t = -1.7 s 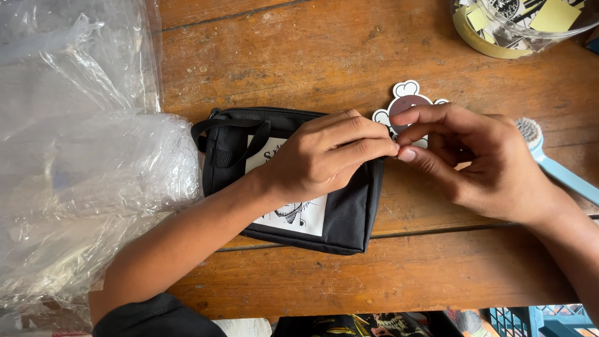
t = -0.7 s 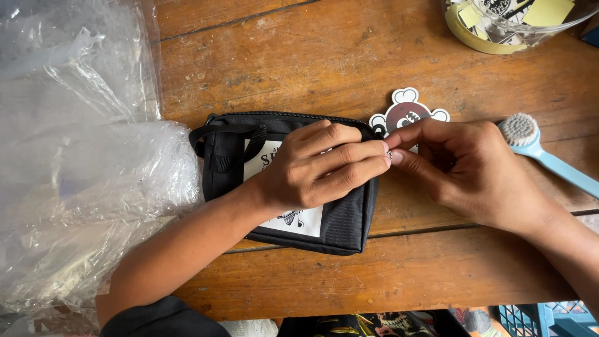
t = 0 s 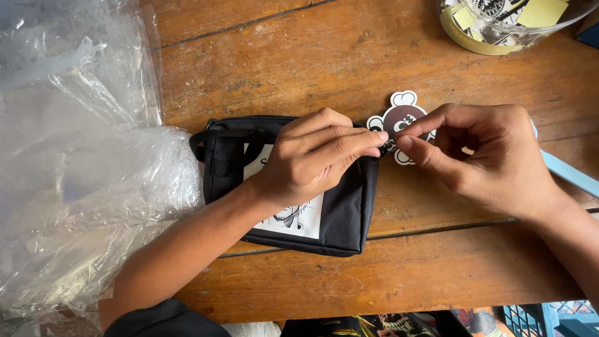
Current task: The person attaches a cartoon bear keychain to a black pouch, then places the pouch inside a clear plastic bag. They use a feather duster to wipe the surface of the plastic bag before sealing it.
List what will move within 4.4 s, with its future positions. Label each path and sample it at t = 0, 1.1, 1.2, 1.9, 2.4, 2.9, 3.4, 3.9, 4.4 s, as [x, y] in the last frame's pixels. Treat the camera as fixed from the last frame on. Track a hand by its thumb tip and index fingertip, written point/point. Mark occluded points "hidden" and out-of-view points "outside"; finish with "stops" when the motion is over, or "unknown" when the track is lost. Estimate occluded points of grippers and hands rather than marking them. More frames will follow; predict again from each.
left hand: [376, 144]/[380, 131] [374, 141]/[375, 136] [373, 138]/[376, 133] [370, 132]/[371, 133] [374, 136]/[371, 136] [373, 138]/[375, 138] [373, 138]/[373, 141] [375, 139]/[372, 146] [376, 147]/[373, 148]
right hand: [404, 142]/[407, 143] [390, 146]/[393, 147] [387, 144]/[384, 142] [388, 136]/[382, 139] [396, 138]/[382, 141] [390, 137]/[387, 139] [389, 156]/[387, 133] [387, 159]/[384, 155] [390, 159]/[387, 157]

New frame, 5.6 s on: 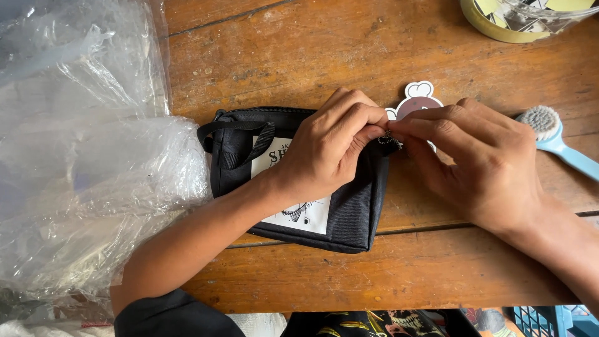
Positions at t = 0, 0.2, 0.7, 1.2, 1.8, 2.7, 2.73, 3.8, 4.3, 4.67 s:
left hand: [379, 125]/[382, 127] [376, 123]/[376, 132] [385, 127]/[381, 130] [388, 129]/[393, 130] [379, 132]/[387, 128] [391, 132]/[390, 130] [392, 133]/[390, 130] [386, 135]/[387, 132] [377, 134]/[380, 136] [377, 136]/[380, 137]
right hand: [406, 123]/[393, 125] [397, 130]/[394, 125] [402, 145]/[404, 145] [402, 141]/[399, 146] [403, 135]/[406, 141] [406, 138]/[404, 147] [406, 137]/[404, 148] [401, 141]/[403, 145] [409, 130]/[408, 134] [411, 125]/[410, 129]

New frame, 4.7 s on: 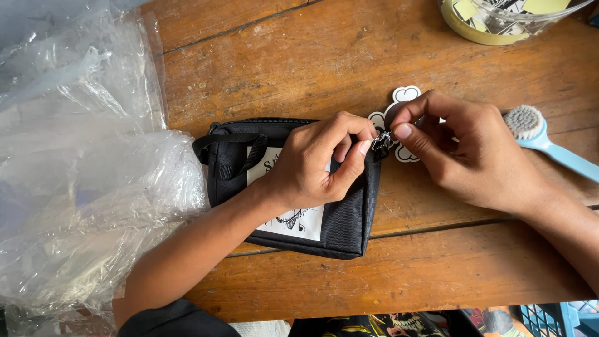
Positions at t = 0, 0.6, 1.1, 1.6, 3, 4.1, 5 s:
black pouch with white patch: [293, 188] [293, 188] [293, 188] [293, 188] [274, 170] [300, 165] [299, 169]
cartoon keychain with ball chain: [404, 118] [402, 119] [405, 120] [403, 122] [376, 179] [344, 175] [334, 171]
left hand: [363, 143]/[366, 143] [367, 135]/[365, 139] [365, 135]/[364, 139] [352, 122]/[357, 113] [351, 107]/[354, 106] [329, 112]/[322, 96] [316, 77]/[308, 99]
right hand: [398, 131]/[397, 134] [397, 129]/[394, 134] [399, 123]/[401, 132] [406, 147]/[404, 97] [397, 171]/[379, 134] [343, 165]/[361, 164] [332, 240]/[305, 190]

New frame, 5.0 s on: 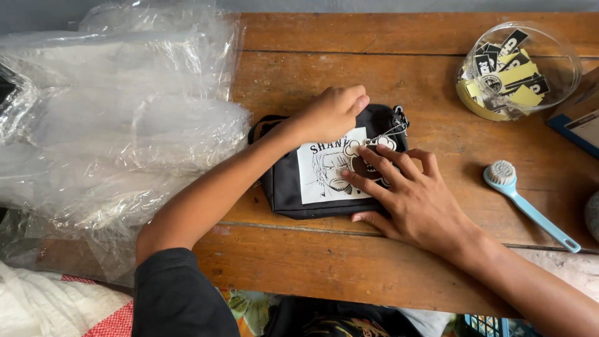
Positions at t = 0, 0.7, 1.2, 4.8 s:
black pouch with white patch: [332, 162] [369, 96] [371, 93] [190, 133]
cartoon keychain with ball chain: [371, 161] [393, 97] [404, 90] hidden
stack of clear plastic bags: [122, 126] [122, 126] [122, 126] [167, 162]
left hand: [365, 98]/[353, 113] [354, 114]/[346, 96] [322, 147]/[322, 110] [102, 238]/[101, 231]
right hand: [352, 217]/[344, 170] [374, 141]/[373, 103] [365, 145]/[364, 103] unknown

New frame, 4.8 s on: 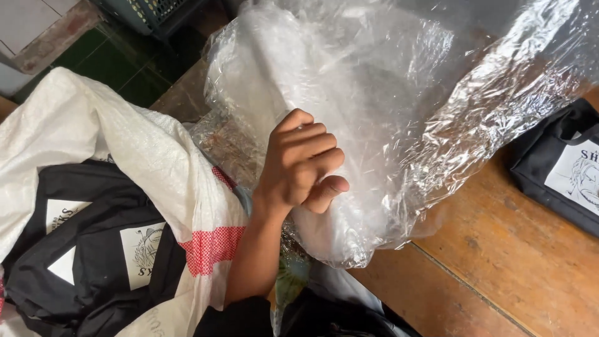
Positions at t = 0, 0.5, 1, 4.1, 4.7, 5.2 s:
black pouch with white patch: [566, 167] [566, 167] [566, 167] [582, 163] [531, 109] [515, 99]
cartoon keychain with ball chain: hidden hidden hidden outside outside [564, 117]
clear plastic bag: hidden hidden [475, 116] hidden [560, 289] [568, 293]
stack of clear plastic bags: [323, 126] [324, 124] [321, 122] [329, 87] stops
left hand: [354, 194]/[319, 175] [373, 166]/[333, 163] [371, 167]/[349, 155] [558, 200]/outside [542, 163]/[582, 140] [518, 152]/[560, 120]

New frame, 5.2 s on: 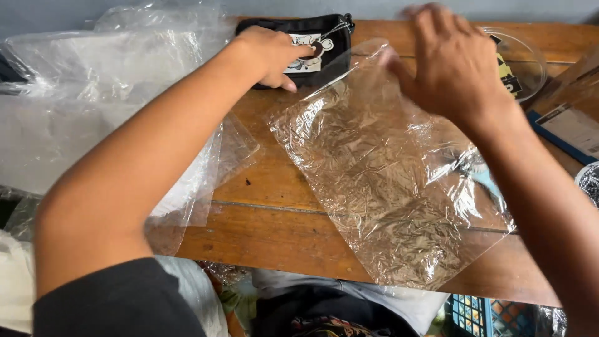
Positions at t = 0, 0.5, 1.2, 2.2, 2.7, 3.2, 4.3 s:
clear plastic bag: [388, 168] [391, 181] [378, 199] [349, 167] [395, 133] stops
brown feather duster: hidden hidden hidden outside outside outside [568, 199]
left hand: [295, 89]/[309, 52] [292, 94]/[314, 53] [263, 83]/[320, 46] [326, 200]/[345, 152] outside outside [578, 126]/outside
right hand: [381, 53]/[409, 13] [355, 179]/[371, 126] [341, 205]/[335, 144] [388, 197]/[402, 142] outside outside [588, 278]/[584, 254]

